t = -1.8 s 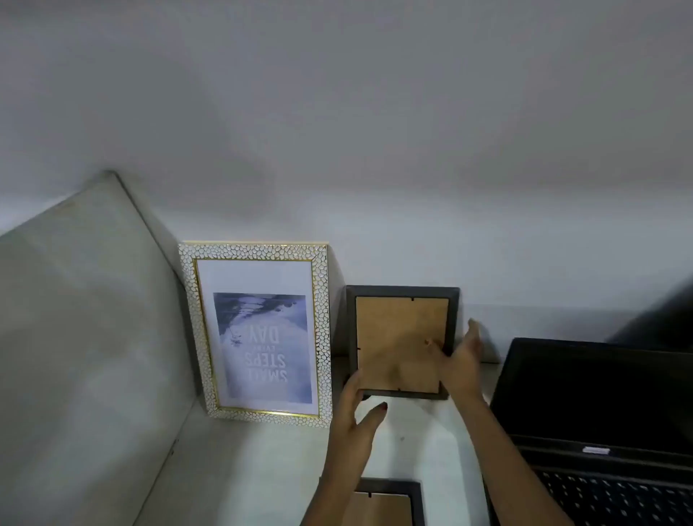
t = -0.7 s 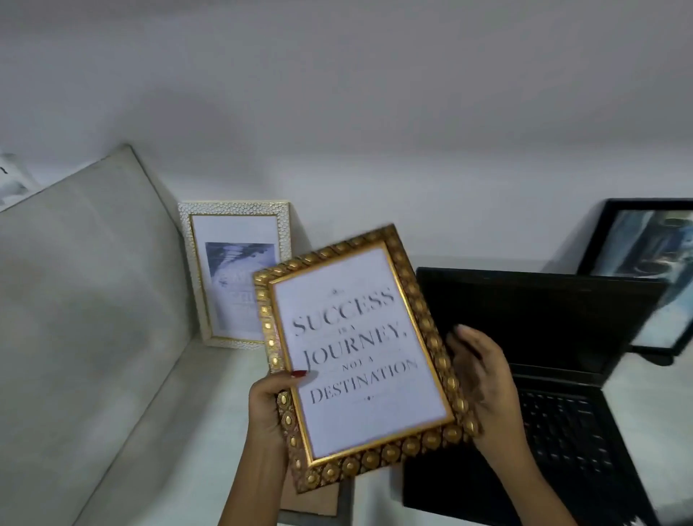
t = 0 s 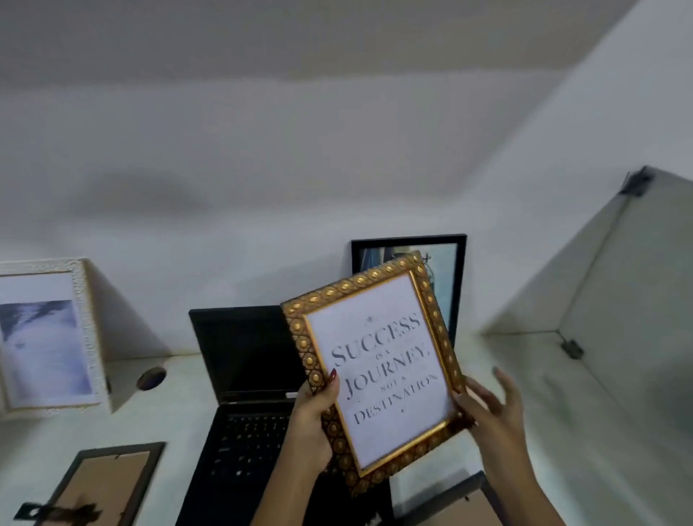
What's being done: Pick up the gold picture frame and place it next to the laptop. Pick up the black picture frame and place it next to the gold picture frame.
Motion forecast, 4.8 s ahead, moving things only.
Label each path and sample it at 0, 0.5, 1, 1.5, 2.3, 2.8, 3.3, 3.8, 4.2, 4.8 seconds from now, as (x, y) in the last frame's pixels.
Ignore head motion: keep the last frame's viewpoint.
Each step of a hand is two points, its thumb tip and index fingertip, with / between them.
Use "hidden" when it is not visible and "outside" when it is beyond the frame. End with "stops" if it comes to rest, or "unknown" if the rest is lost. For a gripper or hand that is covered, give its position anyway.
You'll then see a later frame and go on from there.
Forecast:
gold frame with 'Success is a journey' print: (376, 371) (420, 376) (445, 356) (421, 327) (431, 318) (439, 303) stops
black frame with race car picture: (431, 271) (431, 271) (511, 288) (570, 322) (540, 330) (500, 338) (344, 357) (96, 357) (103, 351) (126, 341)
white patterned frame with 'Small steps' print: (45, 338) (45, 338) (45, 338) (45, 338) (45, 338) (45, 338) (45, 338) (45, 338) (56, 339) (6, 366)
left hand: (356, 377)/(355, 358) (393, 364)/(393, 356) (428, 344)/(416, 343) (397, 316)/(389, 308) (416, 320)/(387, 312) (450, 362)/(442, 355) (266, 384)/(296, 386) outside (1, 340)/(0, 352) outside
right hand: (456, 391)/(481, 364) (450, 311)/(461, 304) (562, 306)/(561, 306) (624, 348)/(628, 348) (596, 350)/(594, 347) (594, 341)/(593, 328) (389, 415)/(401, 405) (161, 384)/(157, 380) (158, 378)/(161, 373) (159, 357)/(170, 346)

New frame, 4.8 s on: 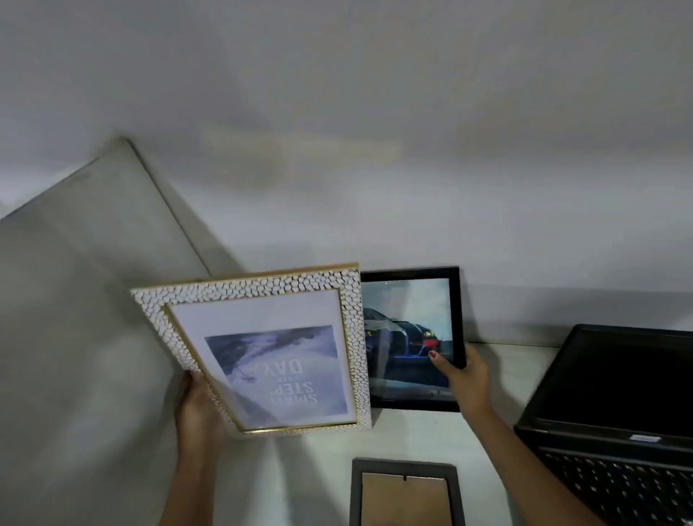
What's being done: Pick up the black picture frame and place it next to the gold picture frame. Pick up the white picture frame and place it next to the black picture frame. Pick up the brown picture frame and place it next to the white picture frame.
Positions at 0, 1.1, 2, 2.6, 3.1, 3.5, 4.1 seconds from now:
black frame with race car picture: (406, 339) hidden (351, 316) stops
white patterned frame with 'Small steps' print: (271, 358) (439, 404) hidden outside outside outside outside
left hand: (195, 357)/(218, 360) (368, 462)/(371, 431) outside outside outside outside outside
right hand: (430, 358)/(438, 343) outside/(594, 487) unknown

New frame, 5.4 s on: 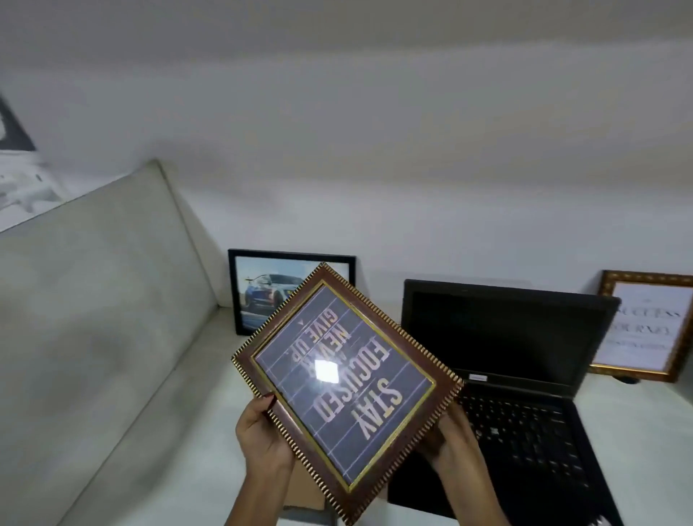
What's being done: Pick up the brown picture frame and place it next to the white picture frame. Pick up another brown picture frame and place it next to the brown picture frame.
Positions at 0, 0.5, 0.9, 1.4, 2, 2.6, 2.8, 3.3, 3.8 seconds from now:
brown frame with 'Stay focused' print: (344, 385) (307, 340) (240, 376) (202, 391) (223, 390) (229, 391) (227, 390) (221, 394) (233, 392)
ornate brown-gold frame with 'Great things' print: (306, 497) (306, 497) (306, 497) (303, 458) (348, 459) (339, 470) (337, 472) (338, 487) (345, 460)
left hand: (277, 408)/(282, 370) (257, 370)/(219, 356) (221, 373)/(224, 361) (174, 395)/(174, 382) (200, 390)/(207, 392) (196, 408)/(212, 389) (193, 406)/(210, 390) (193, 396)/(203, 385) (216, 399)/(215, 395)
right hand: (427, 423)/(432, 376) (342, 342)/(343, 315) (269, 322)/(269, 306) (300, 456)/(344, 412) (360, 433)/(351, 372) (352, 408)/(353, 394) (335, 432)/(349, 394) (345, 452)/(362, 408) (356, 409)/(360, 401)

